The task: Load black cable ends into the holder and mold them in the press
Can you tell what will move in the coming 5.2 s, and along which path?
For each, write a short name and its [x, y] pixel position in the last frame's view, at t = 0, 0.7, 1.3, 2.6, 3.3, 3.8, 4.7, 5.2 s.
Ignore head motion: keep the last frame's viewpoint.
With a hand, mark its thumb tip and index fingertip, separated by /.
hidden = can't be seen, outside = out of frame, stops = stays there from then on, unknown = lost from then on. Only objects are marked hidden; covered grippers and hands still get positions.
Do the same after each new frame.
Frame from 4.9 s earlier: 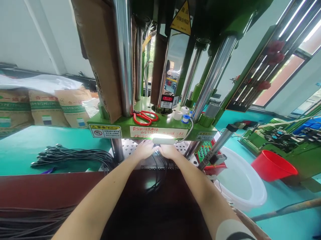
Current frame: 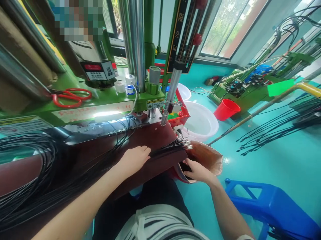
slotted metal holder bar: hidden hidden hidden hidden [131, 132] [155, 136] [159, 132] [156, 133]
bunch of black cables with metal tips: hidden [151, 146] [155, 148] [157, 186] [139, 180] [147, 180] [149, 177] [151, 179]
left hand: [148, 155]/[145, 156] [146, 151]/[143, 156] [138, 153]/[140, 154] [162, 159]/[165, 166] [143, 152]/[143, 156] [156, 152]/[154, 157] [152, 146]/[151, 149] [160, 149]/[159, 155]
right hand: [186, 172]/[180, 161] [169, 138]/[164, 129] [173, 134]/[168, 134] [142, 167]/[130, 164] [147, 133]/[142, 131] [166, 149]/[160, 144] [168, 145]/[164, 139] [167, 148]/[162, 141]

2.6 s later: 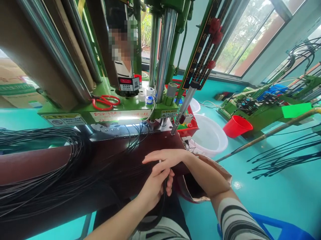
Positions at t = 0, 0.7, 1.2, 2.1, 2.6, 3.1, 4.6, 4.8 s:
slotted metal holder bar: hidden [144, 138] [165, 144] [169, 140] [166, 141] [163, 144] stops
bunch of black cables with metal tips: [164, 193] [148, 184] [155, 186] [156, 184] [158, 187] [157, 188] [157, 191] [156, 191]
left hand: [171, 167]/[172, 174] [154, 157]/[153, 162] [165, 159]/[163, 164] [162, 152]/[161, 155] [169, 157]/[167, 163] [168, 156]/[165, 161] [161, 149]/[158, 160] [160, 150]/[157, 160]
right hand: [153, 171]/[141, 166] [157, 140]/[152, 137] [174, 158]/[169, 152] [177, 154]/[172, 148] [176, 156]/[171, 149] [173, 158]/[169, 150] stops

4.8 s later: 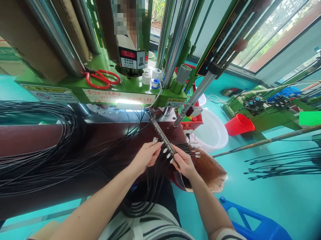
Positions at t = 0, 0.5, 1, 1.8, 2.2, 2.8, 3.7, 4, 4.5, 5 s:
slotted metal holder bar: [162, 135] [161, 138] [156, 140] [154, 141] [152, 143] [148, 137] [130, 133] stops
bunch of black cables with metal tips: [153, 183] [154, 182] [152, 182] [153, 181] [151, 185] [156, 170] [149, 160] stops
left hand: [162, 142]/[157, 153] [155, 138]/[153, 147] [157, 140]/[152, 149] [149, 138]/[143, 150] [147, 138]/[141, 151] [131, 155]/[132, 158] [117, 124]/[115, 126] stops
right hand: [174, 154]/[169, 145] [174, 153]/[169, 145] [172, 155]/[167, 146] [174, 155]/[167, 147] [170, 156]/[164, 148] [169, 142]/[164, 137] [153, 126]/[151, 128] stops

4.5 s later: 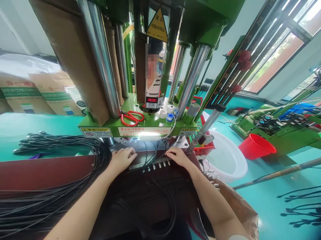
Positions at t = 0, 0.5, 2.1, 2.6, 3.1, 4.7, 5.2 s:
bunch of black cables with plugs: [149, 159] [149, 159] [149, 159] [149, 159] [149, 159] [149, 148] [161, 150]
left hand: [136, 154]/[134, 157] [136, 154]/[134, 157] [136, 154]/[134, 156] [136, 154]/[135, 156] [135, 154]/[134, 156] [151, 130]/[151, 131] [161, 135]/[166, 137]
right hand: [167, 153]/[165, 156] [167, 153]/[166, 156] [169, 141]/[166, 138] unknown

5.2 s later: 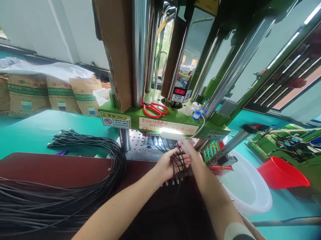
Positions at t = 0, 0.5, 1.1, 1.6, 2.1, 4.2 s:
slotted metal holder bar: [173, 177] [173, 177] [173, 177] [173, 177] [169, 179] [164, 138]
slotted metal holder bar: [166, 140] [162, 152] [170, 162] [171, 163] [169, 166] hidden
bunch of black cables with plugs: [177, 167] [172, 196] outside [76, 143] hidden hidden
bunch of black cables with metal tips: [180, 203] [180, 203] [180, 203] [180, 203] [179, 223] [165, 168]
left hand: [178, 149]/[183, 152] [173, 178]/[176, 182] outside [78, 140]/[71, 141] [165, 216]/[163, 205] [155, 141]/[154, 137]
right hand: [181, 131]/[177, 134] [179, 144]/[178, 146] [190, 152]/[189, 154] [188, 165]/[186, 162] [191, 177]/[183, 175] [174, 143]/[173, 144]

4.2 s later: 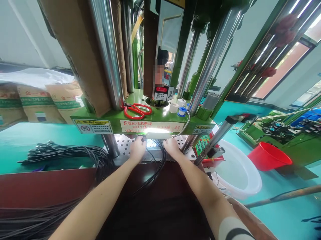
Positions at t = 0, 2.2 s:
right hand: [165, 141]/[164, 143] [156, 135]/[154, 135]

